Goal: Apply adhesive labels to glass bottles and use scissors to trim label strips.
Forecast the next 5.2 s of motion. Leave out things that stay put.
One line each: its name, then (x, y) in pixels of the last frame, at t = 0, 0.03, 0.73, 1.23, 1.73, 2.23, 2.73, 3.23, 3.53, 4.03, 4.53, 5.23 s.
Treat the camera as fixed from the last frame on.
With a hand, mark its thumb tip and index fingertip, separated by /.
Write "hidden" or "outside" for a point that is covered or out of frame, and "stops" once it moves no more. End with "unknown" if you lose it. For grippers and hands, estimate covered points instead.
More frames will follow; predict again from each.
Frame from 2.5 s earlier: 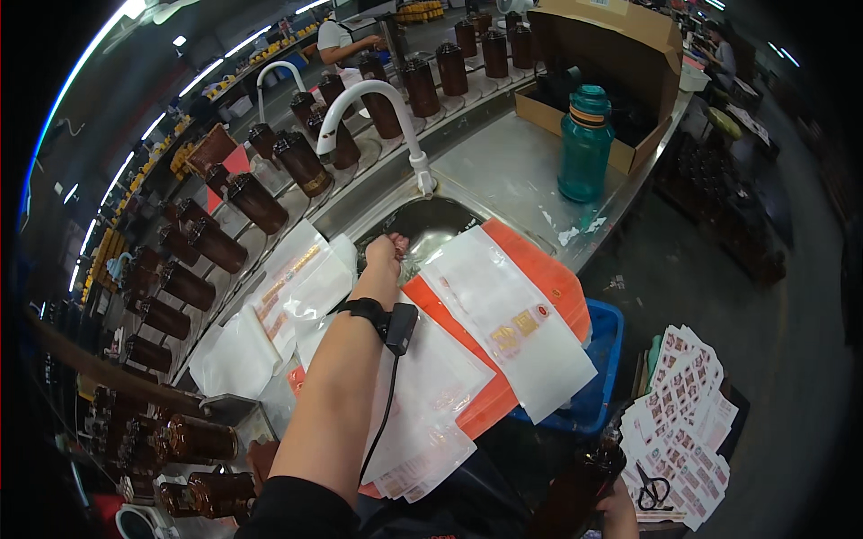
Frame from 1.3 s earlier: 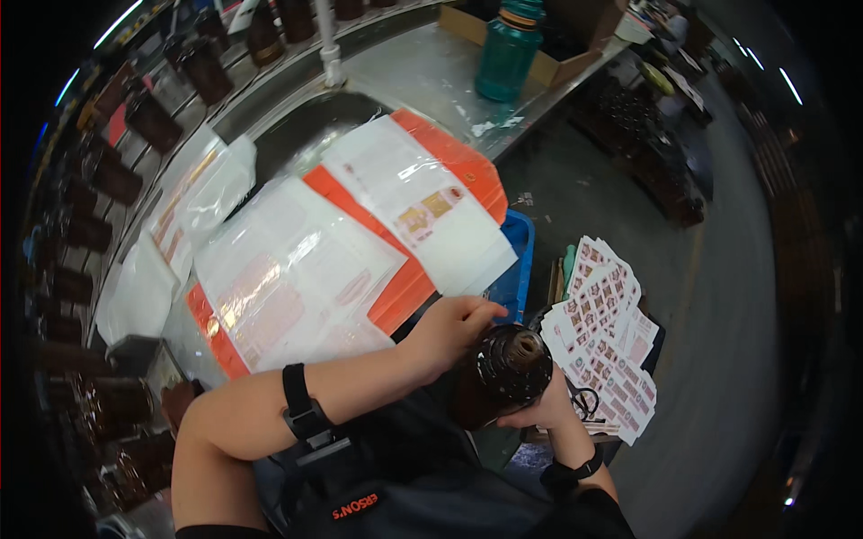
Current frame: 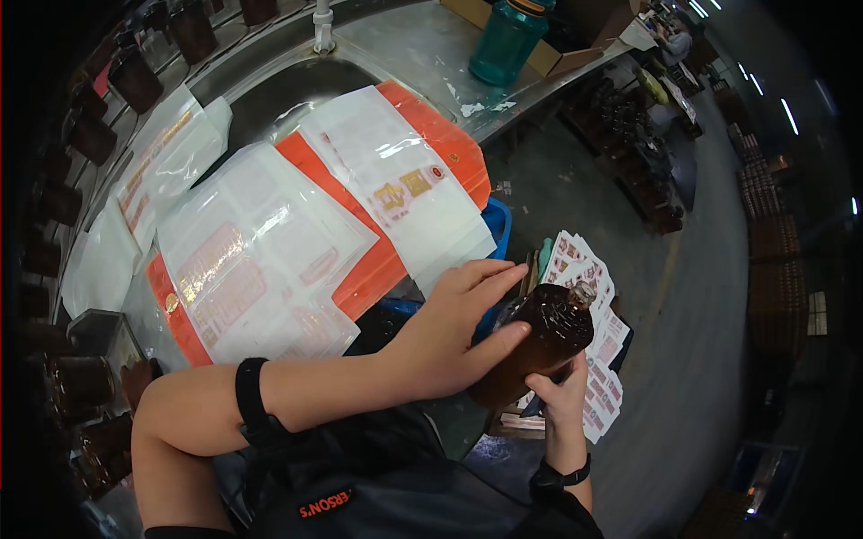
plain brown glass bottle: (537, 344) (537, 344) (511, 360) (498, 349) (487, 315) (477, 331) (485, 320) (469, 312) (502, 286) (527, 238) (350, 76) outside
blue plastic squeegee: hidden hidden (539, 405) (529, 385) hidden hidden hidden hidden (542, 359) (550, 313) (334, 101) (320, 32)
left hand: (511, 334)/(521, 273) (520, 341)/(525, 272) (299, 109)/(309, 111) (289, 77)/(289, 76) (529, 263)/(537, 246) (568, 125)/(566, 126) (528, 346)/(514, 234) (460, 203)/(490, 227) (488, 283)/(492, 240) (467, 256)/(471, 203) (217, 362)/(213, 328) (160, 513)/(153, 500)
right hand: (520, 379)/(550, 323) (522, 378)/(550, 323) (538, 379)/(528, 336) (545, 330)/(519, 321) (543, 263)/(510, 257) (530, 316)/(491, 307) (491, 359)/(506, 294) (473, 360)/(510, 275) (553, 298)/(536, 255) (569, 242)/(541, 215) (276, 64)/(282, 42) (292, 18)/outside

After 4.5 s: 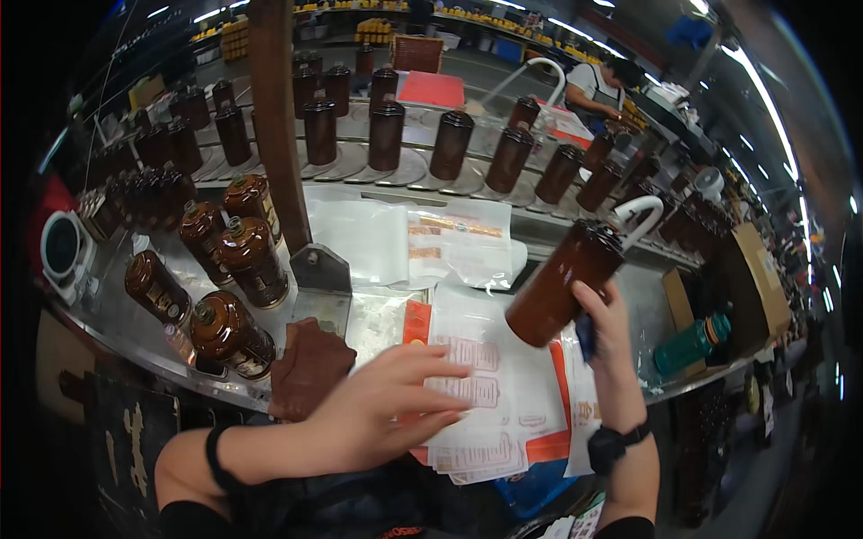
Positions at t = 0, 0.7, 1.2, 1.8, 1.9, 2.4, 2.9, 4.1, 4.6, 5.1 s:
plain brown glass bottle: (564, 283) (617, 199) (606, 214) (565, 216) stops
amber bottle with gold lettering: (232, 336) (232, 336) (232, 336) (255, 331) (299, 326) (314, 322) hidden (221, 285) (200, 294) (201, 298)
blue plastic squeegee: (585, 336) (575, 239) (600, 253) (630, 351) (627, 348) (568, 359) (548, 369) (511, 329) (514, 288) (501, 269)
sheet of gold label strips: hidden hidden hidden hidden hidden hidden hidden hidden (478, 253) (440, 252)
stack of white label sheets: (492, 377) (492, 377) (492, 377) (492, 377) (492, 377) (508, 351) (467, 366) (404, 405) stops
left hand: (449, 421)/(467, 405) (183, 387)/(192, 376) (272, 385)/(224, 307) (245, 361)/(240, 288) (264, 347)/(287, 285) (286, 314)/(304, 290) unknown
right hand: (580, 288)/(584, 267) (568, 213)/(591, 210) (585, 220)/(599, 218) (613, 323)/(609, 330) (604, 324)/(602, 325) (538, 342)/(540, 325) (511, 355)/(513, 337) (492, 322)/(500, 322) (499, 242)/(507, 239) (509, 173)/(520, 148)

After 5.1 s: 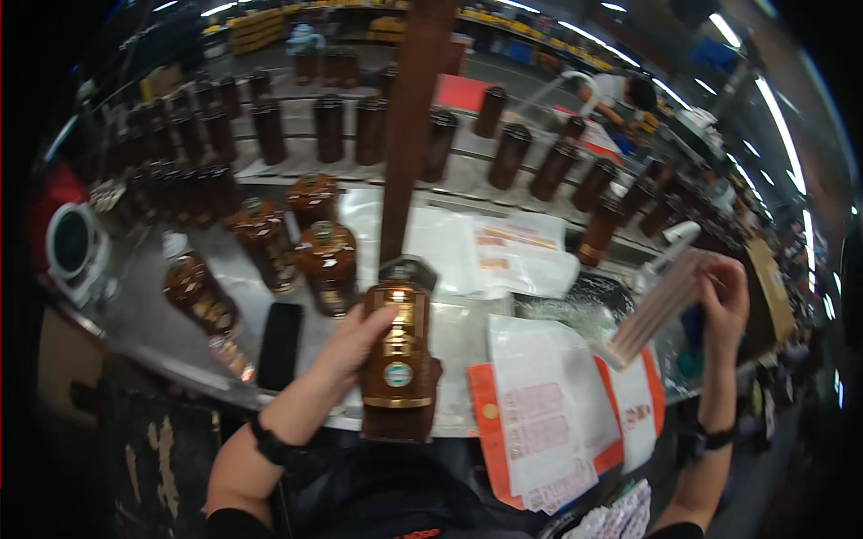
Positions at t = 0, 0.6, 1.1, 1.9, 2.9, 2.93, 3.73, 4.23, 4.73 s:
amber bottle with gold lettering: (396, 344) (408, 339) (411, 335) (421, 320) stops
blue plastic squeegee: (693, 325) (650, 360) (634, 362) (643, 346) (659, 382) (659, 381) (664, 404) (671, 383) (706, 378)
sheet of gold label strips: (654, 310) (596, 352) (587, 349) (606, 336) (615, 302) (615, 302) (599, 284) (609, 285) (594, 300)
single thin gold label strip: hidden hidden hidden hidden (646, 334) (645, 334) (658, 368) (643, 359) (696, 345)
left hand: (392, 306)/(400, 305) (409, 303)/(415, 308) (404, 299)/(414, 304) (612, 308)/(604, 290) (618, 266)/(611, 270) (617, 265)/(610, 270) (604, 261)/(598, 261) (616, 264)/(609, 263) (596, 282)/(594, 279)
right hand: (699, 275)/(708, 265) (639, 327)/(634, 320) (631, 323)/(624, 311) (652, 293)/(648, 281) (665, 346)/(663, 335) (666, 347)/(663, 336) (664, 378)/(663, 369) (678, 344)/(677, 334) (716, 338)/(713, 328)

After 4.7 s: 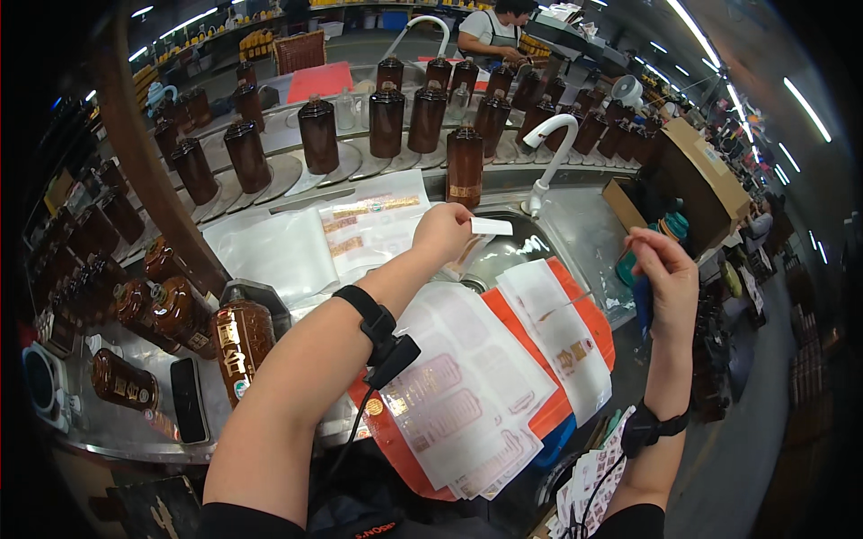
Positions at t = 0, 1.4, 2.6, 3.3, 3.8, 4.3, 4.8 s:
amber bottle with gold lettering: (244, 345) (244, 345) (244, 345) (288, 347) (280, 349) (293, 345) (290, 349)
blue plastic squeegee: (642, 302) (531, 264) (547, 251) (405, 324) (389, 343) (389, 354) (400, 368)
sheet of gold label strips: (473, 247) (476, 247) (501, 250) (470, 251) stops
left hand: (469, 225)/(468, 222) (479, 215)/(482, 211) (381, 173)/(370, 139) (272, 352)/(272, 333) (298, 367)/(288, 331) (296, 370)/(286, 334) (310, 343)/(309, 326)
right hand: (640, 245)/(632, 233) (506, 226)/(506, 221) (536, 230)/(551, 215) (341, 297)/(351, 309) (332, 309)/(342, 320) (325, 325)/(336, 318) (340, 356)/(339, 317)

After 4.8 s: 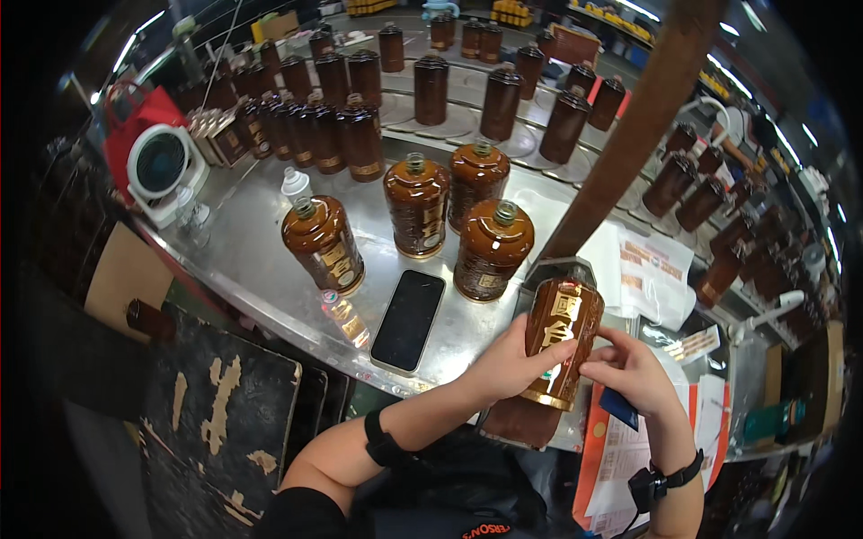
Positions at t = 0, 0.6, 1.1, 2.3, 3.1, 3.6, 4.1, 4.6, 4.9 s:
amber bottle with gold lettering: (558, 340) (243, 314) (258, 243) stops
amber bottle with gold lettering: (324, 245) (324, 245) (309, 235) (554, 350) (547, 340) (553, 332) stops
blue plastic squeegee: (620, 407) (606, 338) (362, 252) (642, 355) (608, 382) (597, 390) (619, 514) (629, 406) (625, 406)
small gold label piece: (345, 318) (345, 318) (345, 318) (345, 318) (345, 318) (345, 318) (337, 311) (380, 364) (418, 406)
left hand: (570, 343)/(556, 321) (253, 344)/(232, 297) (280, 255)/(240, 236) (570, 355)/(551, 313) (571, 340)/(547, 312) (564, 329)/(547, 307) (322, 312)/(317, 285) (323, 283)/(324, 269) (376, 282)/(380, 263)
right hand: (585, 369)/(586, 331) (536, 278)/(531, 259) (313, 221)/(317, 182) (604, 295)/(597, 299) (583, 338)/(574, 321) (583, 334)/(581, 317) (623, 464)/(604, 473) (632, 437)/(639, 427) outside

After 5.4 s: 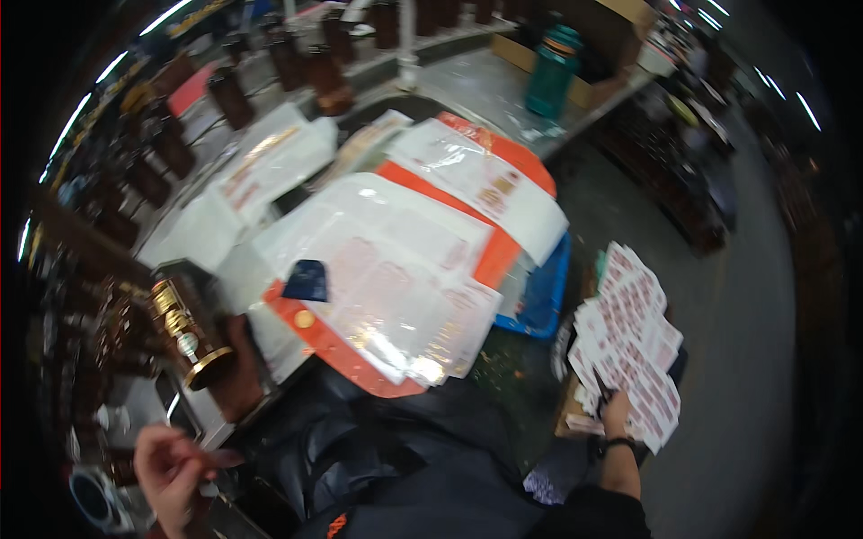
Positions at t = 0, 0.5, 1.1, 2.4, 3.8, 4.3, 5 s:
small gold label piece: (222, 459) (334, 387) (311, 346) (277, 376) (275, 396) (282, 396) (285, 399)
black scissors: (604, 395) (611, 402) (671, 388) (188, 423) (208, 401) (215, 415) (197, 423)
left hand: (192, 453)/(174, 432) (306, 411)/(275, 406) (286, 365)/(282, 356) (263, 414)/(249, 401) (264, 414)/(253, 363) (273, 420)/(265, 368) (279, 434)/(267, 371)
right hand: (609, 397)/(612, 394) (617, 389)/(623, 376) (666, 371)/(677, 354) (300, 375)/(318, 398) (297, 423)/(331, 418) (310, 440)/(336, 426) (295, 424)/(339, 436)

